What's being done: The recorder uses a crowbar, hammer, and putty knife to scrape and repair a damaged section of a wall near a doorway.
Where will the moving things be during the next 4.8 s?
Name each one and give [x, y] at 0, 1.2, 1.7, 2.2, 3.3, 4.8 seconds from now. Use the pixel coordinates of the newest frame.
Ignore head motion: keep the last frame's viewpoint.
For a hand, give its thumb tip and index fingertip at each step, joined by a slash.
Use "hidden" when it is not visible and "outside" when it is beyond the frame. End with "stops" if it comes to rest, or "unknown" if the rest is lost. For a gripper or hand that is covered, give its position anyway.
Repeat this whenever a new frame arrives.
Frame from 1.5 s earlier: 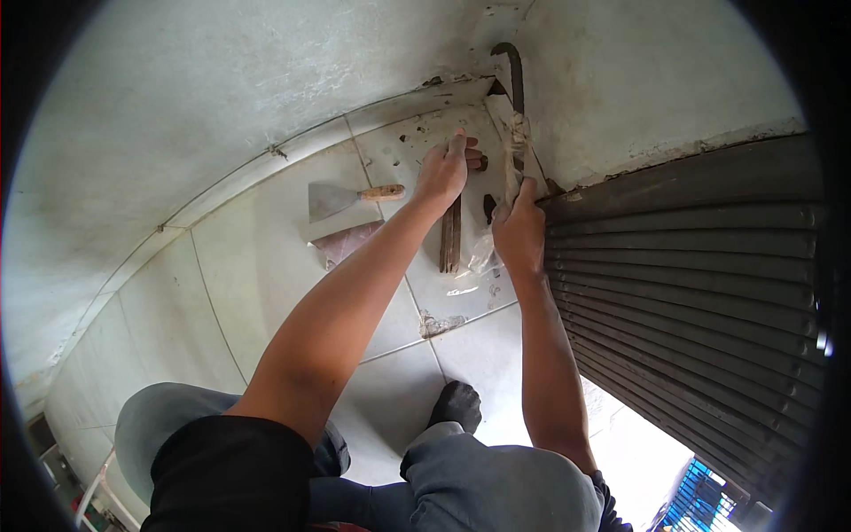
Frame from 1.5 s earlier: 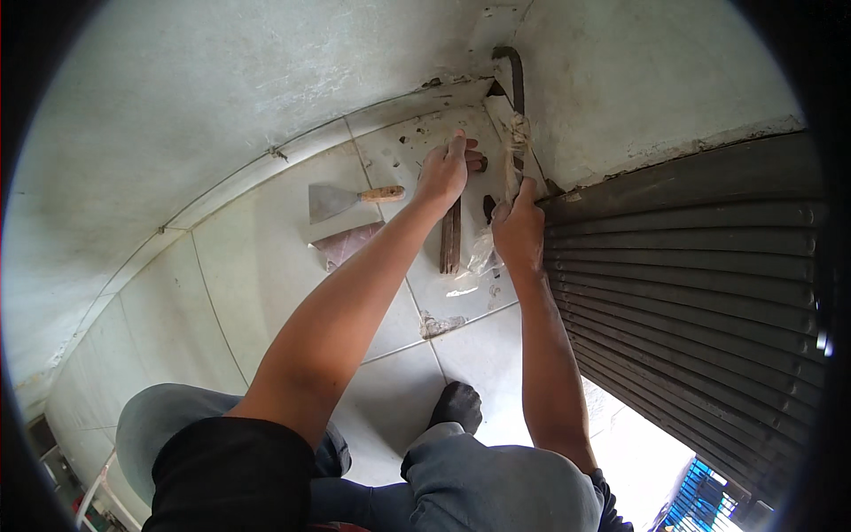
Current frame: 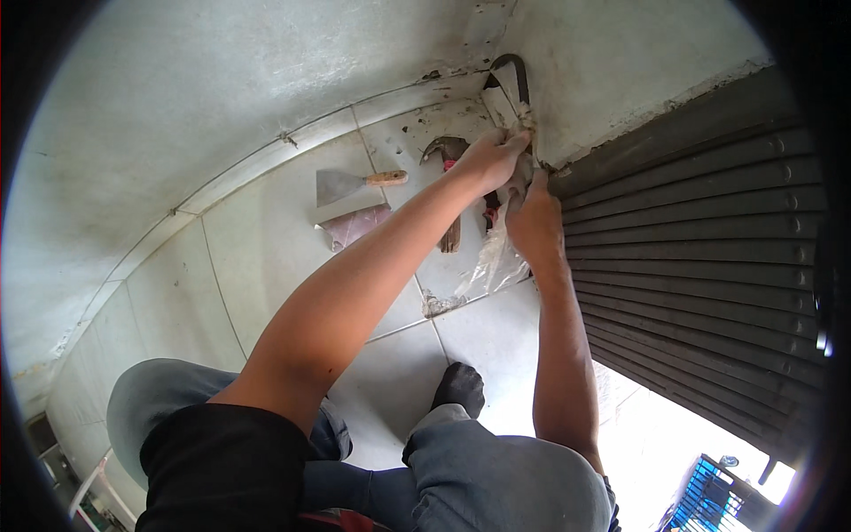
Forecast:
crowbar wrapped in plastic: [524, 149] [508, 147] [516, 131] [549, 98] [502, 148] [502, 144]
left hand: [525, 134]/[525, 150] [495, 141]/[500, 157] [538, 143]/[532, 149] [573, 90]/[581, 107] [343, 243]/[348, 239] [351, 209]/[353, 208]
right hand: [512, 192]/[529, 179] [509, 191]/[519, 173] [520, 181]/[529, 161] [570, 147]/[569, 145] [507, 194]/[516, 173] [497, 199]/[511, 179]

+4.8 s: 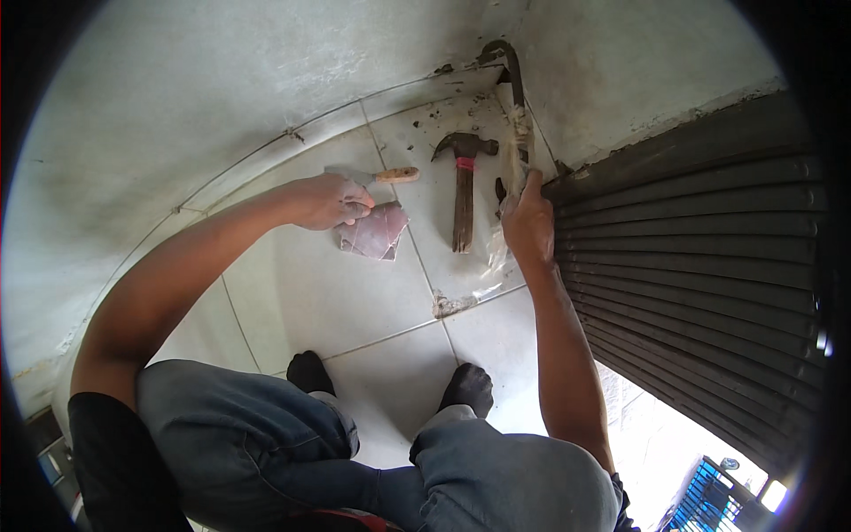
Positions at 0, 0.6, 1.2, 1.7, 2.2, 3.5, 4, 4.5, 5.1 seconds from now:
crowbar wrapped in plastic: [523, 144] [519, 155] [510, 173] [533, 141] [527, 145] [523, 144] [525, 147] [521, 149] [517, 148]
left hand: [368, 208]/[370, 206] [372, 202]/[374, 201] [374, 200]/[376, 196] [368, 195]/[371, 194] [363, 194]/[364, 192] [366, 189]/[368, 188] [430, 249]/[448, 232] outside outside

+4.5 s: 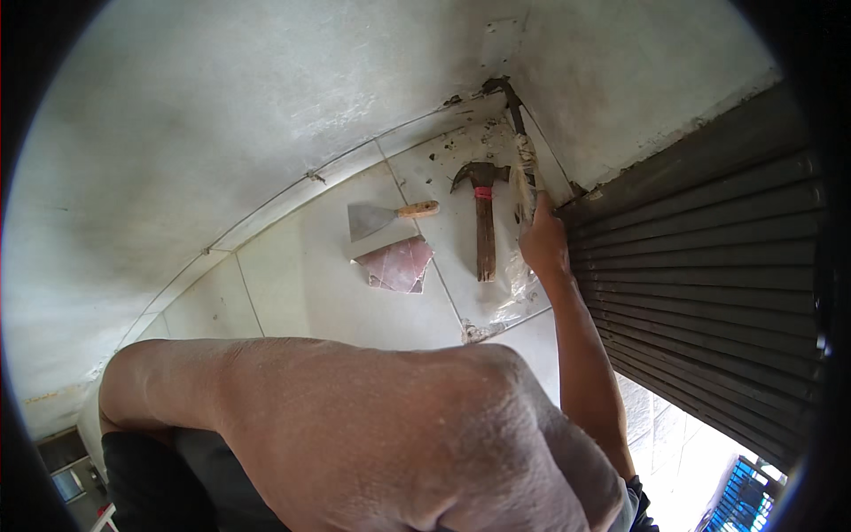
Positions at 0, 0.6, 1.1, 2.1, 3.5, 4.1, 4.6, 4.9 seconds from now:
crowbar wrapped in plastic: [528, 170] [524, 170] [523, 166] [516, 163] [495, 168] [497, 166] [491, 170] [498, 167]
claw hammer with red band: [484, 214] [484, 214] [484, 214] [484, 214] [484, 214] [533, 232] [546, 179] [532, 122]
left hand: outside outside [490, 273]/[492, 264] [522, 143]/[515, 146] [505, 142]/[490, 156] stops
right hand: [530, 224]/[538, 202] [523, 223]/[534, 197] [534, 221]/[541, 197] [524, 217]/[532, 194] [500, 242]/[517, 224] [525, 261]/[535, 242] [544, 207]/[547, 201] [541, 139]/[546, 144]

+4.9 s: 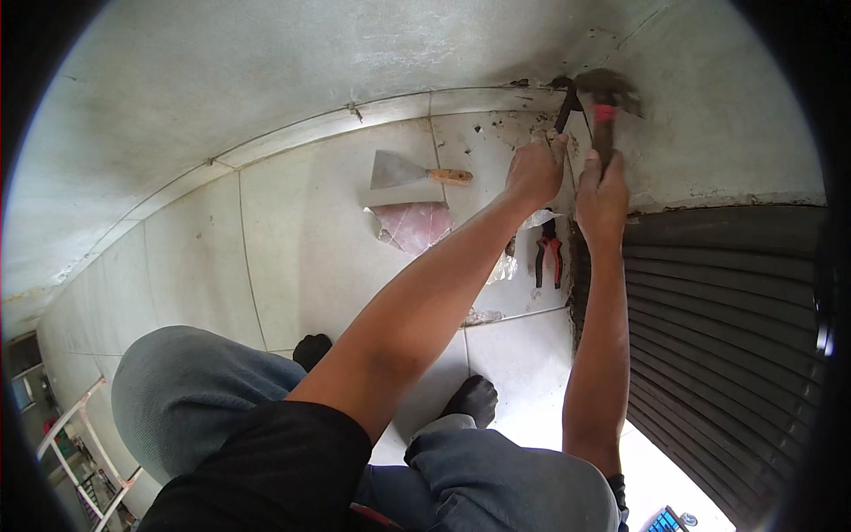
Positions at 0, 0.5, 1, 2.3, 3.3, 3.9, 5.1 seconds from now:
crowbar wrapped in plastic: [543, 162] [542, 167] [543, 167] [562, 163] [623, 163] [584, 161] [504, 185]
claw hammer with red band: [604, 136] [620, 139] [620, 144] [536, 282] stops
left hand: [560, 136]/[541, 145] [559, 138]/[544, 149] [558, 137]/[542, 151] [579, 125]/[580, 162] [607, 169]/[604, 160] [578, 117]/[591, 147] [535, 168]/[517, 202]
right hand: [599, 153]/[599, 158] [594, 147]/[588, 157] [593, 149]/[591, 159] [578, 258]/[559, 249] [600, 182]/[611, 198] [584, 225]/[594, 218] [488, 286]/[499, 272]

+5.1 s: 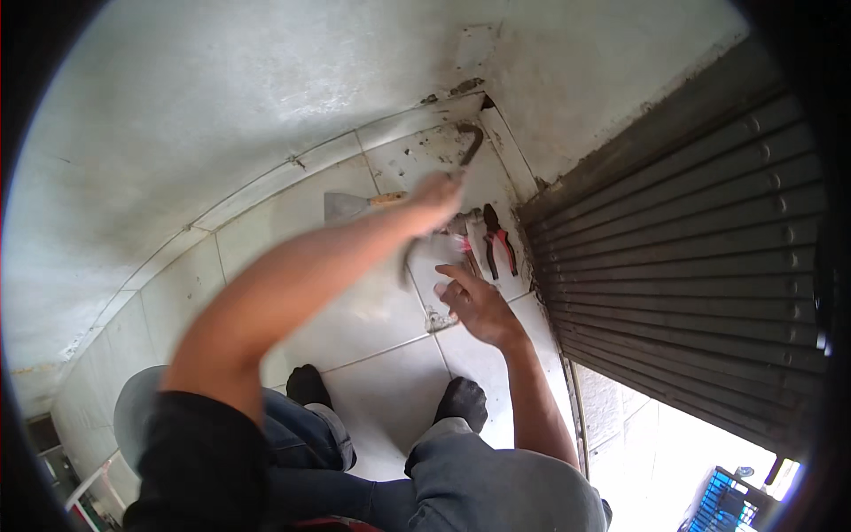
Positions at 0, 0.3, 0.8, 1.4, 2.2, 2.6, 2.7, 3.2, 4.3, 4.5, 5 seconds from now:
crowbar wrapped in plastic: [443, 193] [308, 190] [295, 242] [293, 246] [336, 188] [329, 204] [336, 203] [342, 168] [314, 188] [326, 189] [337, 199]
putty knife with wooden handle: [367, 203] [367, 203] [367, 203] [439, 181] [441, 93] [459, 97] [471, 98] [470, 99] [448, 106] [469, 103] [480, 106]
left hand: [467, 169]/[460, 206] [345, 187]/[315, 210] [306, 244]/[294, 248] [310, 239]/[304, 244] [355, 186]/[341, 192] [344, 201]/[333, 208] [348, 200]/[336, 208] [363, 161]/[346, 174] [344, 177]/[326, 188] [346, 182]/[328, 194] [357, 192]/[343, 204]
right hand: [443, 286]/[456, 273] [467, 289]/[490, 269] [466, 270]/[473, 268] [458, 206]/[460, 191] [431, 103]/[448, 99] [446, 109]/[460, 105] [455, 107]/[467, 101] [458, 110]/[473, 106] [450, 111]/[465, 103] [452, 111]/[469, 105] [467, 119]/[477, 117]

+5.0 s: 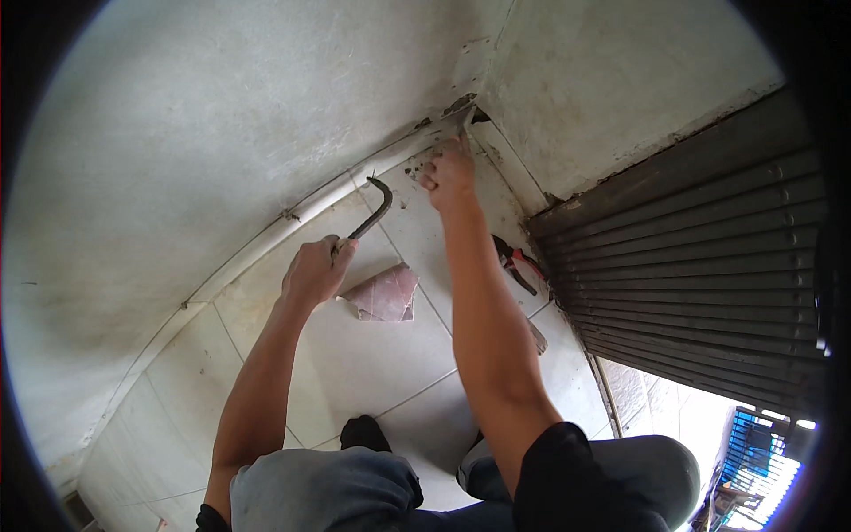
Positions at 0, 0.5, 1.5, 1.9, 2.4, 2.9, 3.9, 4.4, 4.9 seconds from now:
crowbar wrapped in plastic: [332, 253] [327, 266] [341, 266] [337, 268] [346, 262] [337, 268] [334, 281] [326, 285] [327, 288]
putty knife with wooden handle: [463, 129] [450, 93] [463, 122] [449, 128] [475, 133] [438, 146] [444, 98] [421, 82] [436, 144]
left hand: [353, 243]/[338, 255] [348, 256]/[337, 266] [363, 259]/[348, 264] [362, 260]/[347, 268] [367, 254]/[350, 265] [356, 261]/[343, 267] [355, 273]/[340, 280] [348, 275]/[334, 282] [348, 284]/[335, 291]
right hand: [448, 142]/[455, 135] [464, 111]/[464, 97] [485, 130]/[476, 123] [464, 137]/[458, 129] [470, 146]/[460, 145] [447, 153]/[440, 147] [432, 123]/[440, 106] [413, 96]/[434, 80] [429, 161]/[435, 148]

